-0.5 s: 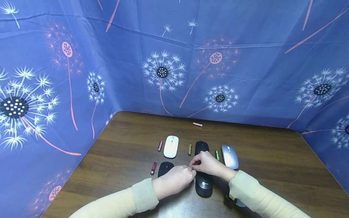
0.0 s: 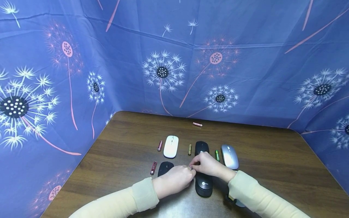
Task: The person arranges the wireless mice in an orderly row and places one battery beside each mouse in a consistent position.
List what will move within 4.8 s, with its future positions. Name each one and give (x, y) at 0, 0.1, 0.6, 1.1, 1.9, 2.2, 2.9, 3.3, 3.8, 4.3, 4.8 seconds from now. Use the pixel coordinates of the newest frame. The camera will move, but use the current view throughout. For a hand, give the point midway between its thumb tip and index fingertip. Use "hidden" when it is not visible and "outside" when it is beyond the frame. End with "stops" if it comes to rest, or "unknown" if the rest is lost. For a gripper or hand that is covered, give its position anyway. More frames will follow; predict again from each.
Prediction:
left hand: (193, 180) (193, 179) (193, 178) (193, 171) (196, 127) (196, 120) (196, 120) (195, 123) stops
right hand: (193, 169) (193, 169) (194, 168) (197, 163) (210, 130) (213, 123) (215, 120) (213, 123) (209, 123) stops

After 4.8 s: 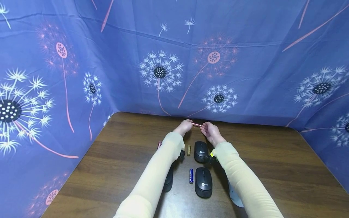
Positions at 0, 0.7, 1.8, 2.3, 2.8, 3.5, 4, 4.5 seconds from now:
pink battery: (197, 125) (198, 126) (201, 123) (202, 123) (204, 124) (209, 132) (216, 141) (220, 152)
left hand: (196, 123) (197, 124) (199, 121) (200, 119) (202, 120) (207, 126) (215, 135) (222, 149)
right hand: (207, 123) (211, 124) (212, 121) (213, 120) (214, 121) (219, 125) (224, 131) (225, 141)

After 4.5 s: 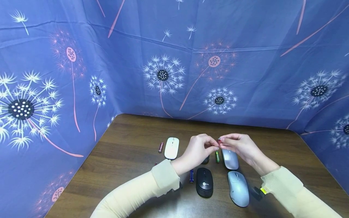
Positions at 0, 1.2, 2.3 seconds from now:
pink battery: (219, 144) (225, 167) hidden
left hand: (222, 148) (229, 179) (228, 186)
right hand: (225, 140) (229, 168) (228, 175)

